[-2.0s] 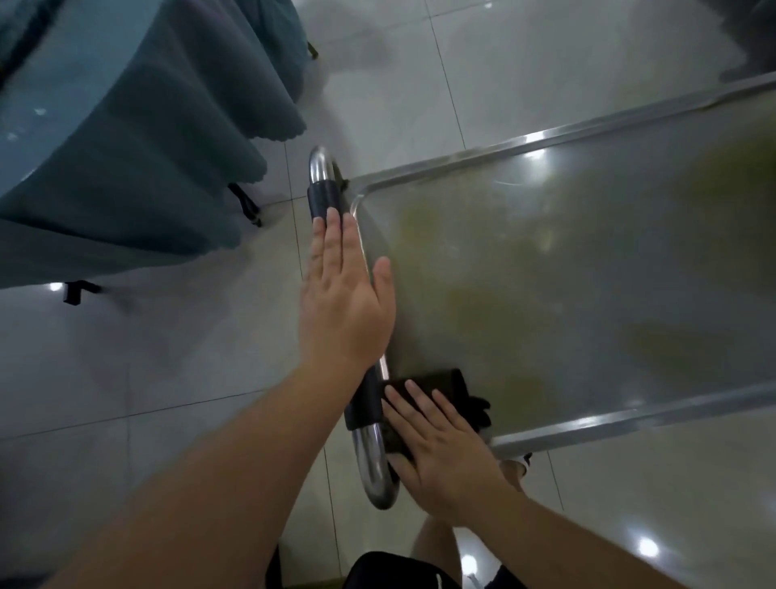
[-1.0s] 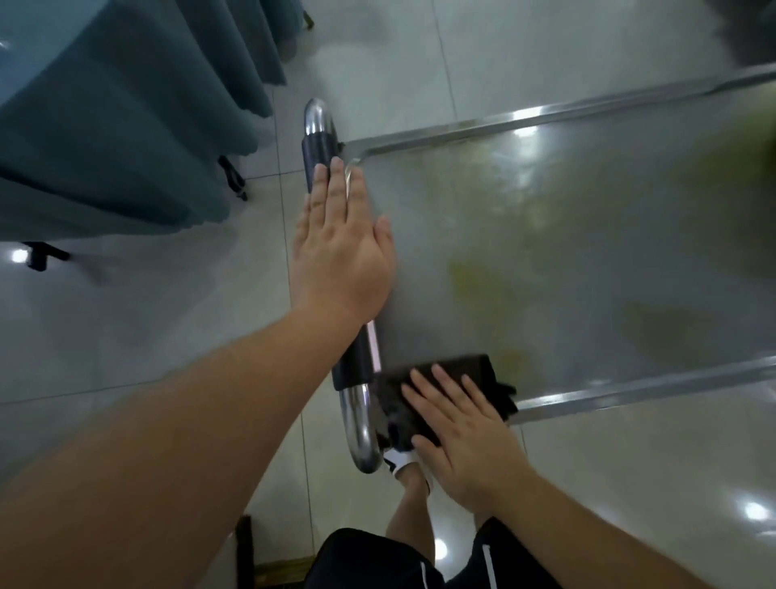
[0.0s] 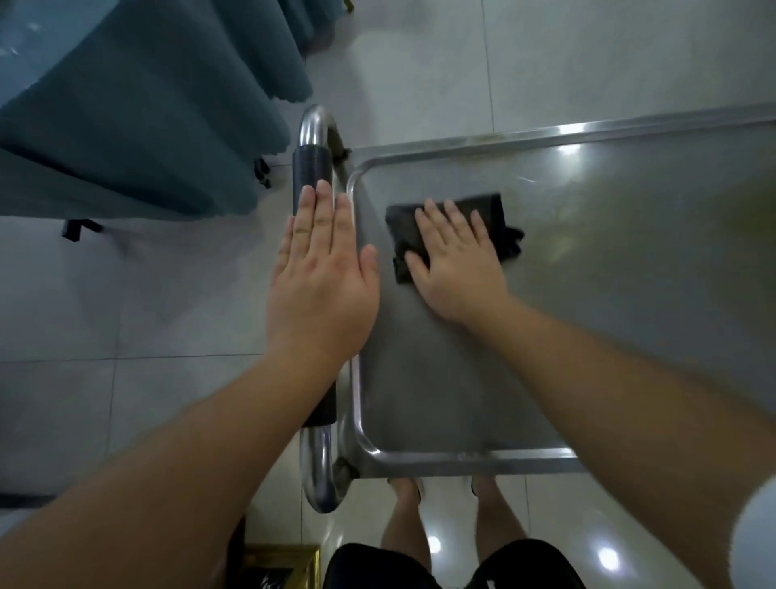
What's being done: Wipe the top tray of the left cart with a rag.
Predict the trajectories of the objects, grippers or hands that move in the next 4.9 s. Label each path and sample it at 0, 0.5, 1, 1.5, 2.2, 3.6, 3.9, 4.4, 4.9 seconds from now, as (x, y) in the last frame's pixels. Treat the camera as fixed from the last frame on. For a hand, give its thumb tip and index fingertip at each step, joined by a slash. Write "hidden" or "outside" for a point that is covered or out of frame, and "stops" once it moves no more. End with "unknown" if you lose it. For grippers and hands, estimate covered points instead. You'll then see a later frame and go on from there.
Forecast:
dark folded rag: (451, 234) (519, 368) (503, 178) (587, 408) (599, 242) (722, 373) (611, 429) (500, 423) (442, 375)
right hand: (409, 258)/(422, 218) (482, 397)/(485, 347) (463, 191)/(473, 155) (551, 435)/(552, 383) (562, 264)/(564, 223) (680, 387)/(683, 339) (555, 438)/(583, 393) (471, 456)/(466, 398) (394, 381)/(425, 337)

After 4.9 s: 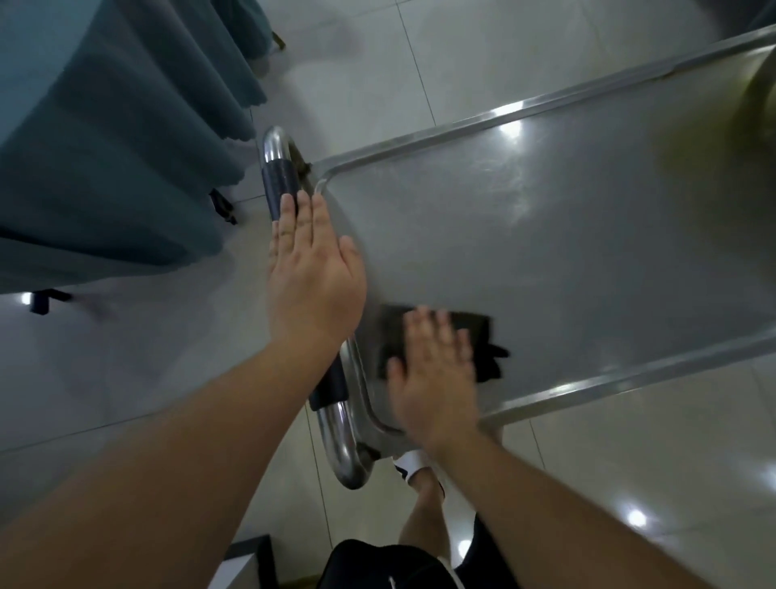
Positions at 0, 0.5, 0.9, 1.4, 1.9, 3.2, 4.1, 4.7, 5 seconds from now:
dark folded rag: (436, 345) (608, 226) (397, 278) (608, 175) (395, 269) (535, 115) (411, 390) (578, 353) (625, 336)
left hand: (339, 232)/(308, 190) (338, 233)/(309, 191) (335, 236)/(308, 197) (336, 235)/(311, 195) (338, 238)/(310, 199) (336, 236)/(311, 201) (347, 233)/(320, 192) (378, 258)/(374, 221) (456, 282)/(448, 254)
right hand: (394, 359)/(414, 315) (567, 233)/(586, 203) (353, 304)/(358, 264) (567, 166)/(593, 146) (383, 308)/(355, 277) (497, 99)/(522, 86) (395, 432)/(372, 389) (556, 384)/(542, 338) (598, 366)/(586, 319)

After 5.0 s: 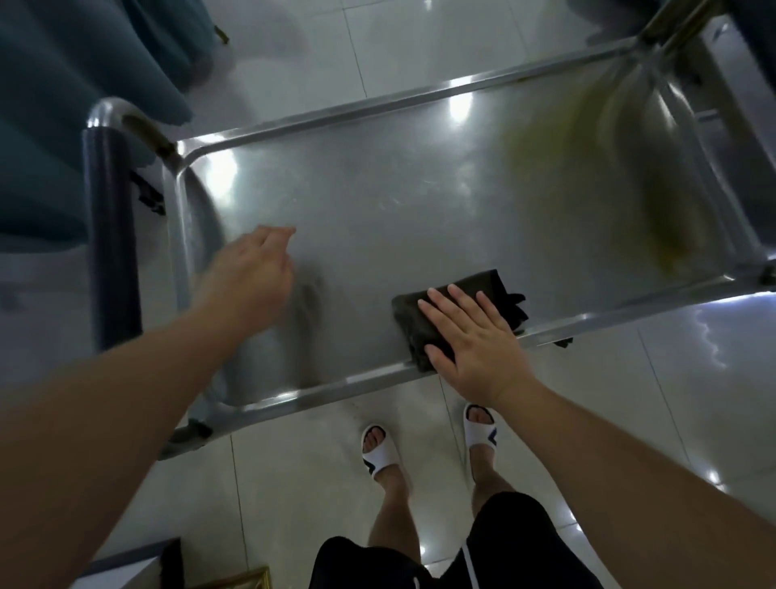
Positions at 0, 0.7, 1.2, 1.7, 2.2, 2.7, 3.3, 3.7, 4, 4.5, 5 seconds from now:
dark folded rag: (457, 317) (657, 263) (671, 271) (725, 260) (496, 273) (563, 223) (625, 163) (491, 144) (628, 116) (517, 80) (462, 102)
left hand: (283, 257)/(284, 232) (436, 253)/(411, 232) (427, 233)/(398, 210) (424, 235)/(393, 212) (400, 218)/(382, 205) (400, 226)/(376, 203) (402, 226)/(376, 204) (399, 228)/(374, 205) stops
right hand: (431, 345)/(427, 301) (633, 285)/(622, 247) (630, 282)/(639, 247) (689, 262)/(702, 234) (488, 303)/(468, 264) (523, 229)/(545, 196) (592, 143)/(624, 134) (482, 175)/(466, 145) (593, 98)/(621, 88) (496, 104)/(489, 72) (434, 120)/(438, 83)

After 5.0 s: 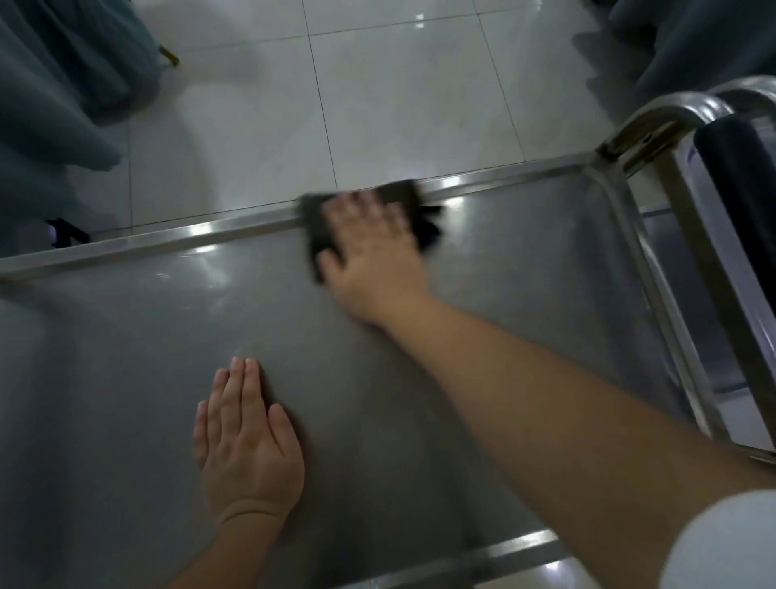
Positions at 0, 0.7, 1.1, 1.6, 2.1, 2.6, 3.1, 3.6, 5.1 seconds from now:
dark folded rag: (367, 227) (614, 222) (683, 481) (543, 181) (612, 499) (462, 198) (507, 525) (353, 207) (263, 580)
left hand: (268, 410)/(242, 366) (272, 406)/(243, 362) (272, 410)/(243, 364) (272, 410)/(241, 364) (273, 412)/(243, 364) (272, 409)/(241, 363) (277, 407)/(244, 364) (278, 403)/(244, 363) (57, 490)/(53, 436)
right hand: (328, 251)/(338, 201) (573, 230)/(587, 194) (647, 507)/(645, 446) (511, 196)/(517, 155) (591, 547)/(573, 474) (427, 217)/(432, 175) (491, 586)/(467, 508) (310, 223)/(323, 184) outside/(227, 557)

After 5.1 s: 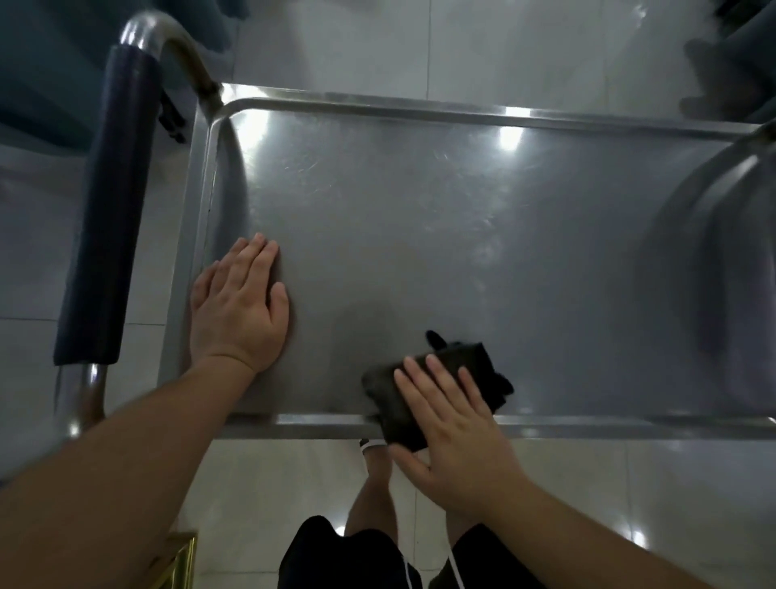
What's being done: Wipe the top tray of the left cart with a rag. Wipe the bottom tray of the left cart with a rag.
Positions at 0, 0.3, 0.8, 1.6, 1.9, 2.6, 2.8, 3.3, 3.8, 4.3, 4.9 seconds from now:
dark folded rag: (434, 391) (436, 409) (506, 496) outside (313, 582) (297, 423) (319, 375) (289, 355) (419, 359) (297, 363) (275, 311)
left hand: (278, 284)/(269, 244) (287, 289)/(268, 250) (391, 494)/(379, 445) outside outside/(203, 578) (236, 448)/(210, 424) (241, 404)/(228, 401) (229, 388)/(235, 394) (231, 392)/(230, 394) (232, 393)/(230, 394) (233, 391)/(232, 400)
right hand: (391, 443)/(401, 371) (429, 462)/(406, 394) (499, 524)/(469, 467) outside outside/(325, 563) (306, 434)/(302, 407) (303, 376)/(304, 366) (257, 366)/(259, 336) (392, 347)/(407, 323) (280, 377)/(273, 350) (247, 325)/(247, 296)

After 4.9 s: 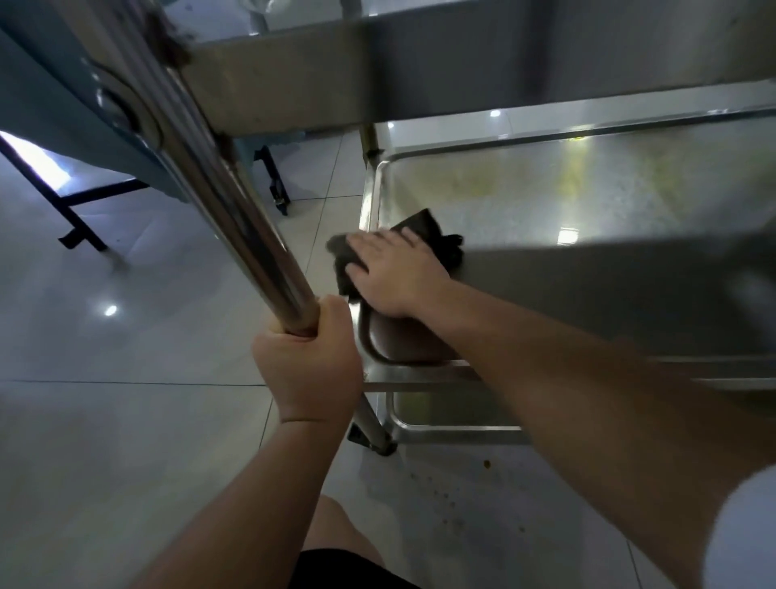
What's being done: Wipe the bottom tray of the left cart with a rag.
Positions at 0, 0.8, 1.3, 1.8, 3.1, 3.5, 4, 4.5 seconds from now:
dark folded rag: (392, 253) (390, 263) (438, 346) (588, 354) outside outside outside outside
left hand: (330, 304)/(325, 340) (332, 301)/(329, 339) (328, 308)/(328, 338) (339, 326)/(302, 344) outside/(740, 297) outside/(712, 314) (771, 359)/(706, 313) outside/(709, 313)
right hand: (351, 264)/(352, 234) (338, 285)/(332, 258) (388, 384)/(379, 337) (546, 393)/(517, 338) outside outside outside outside

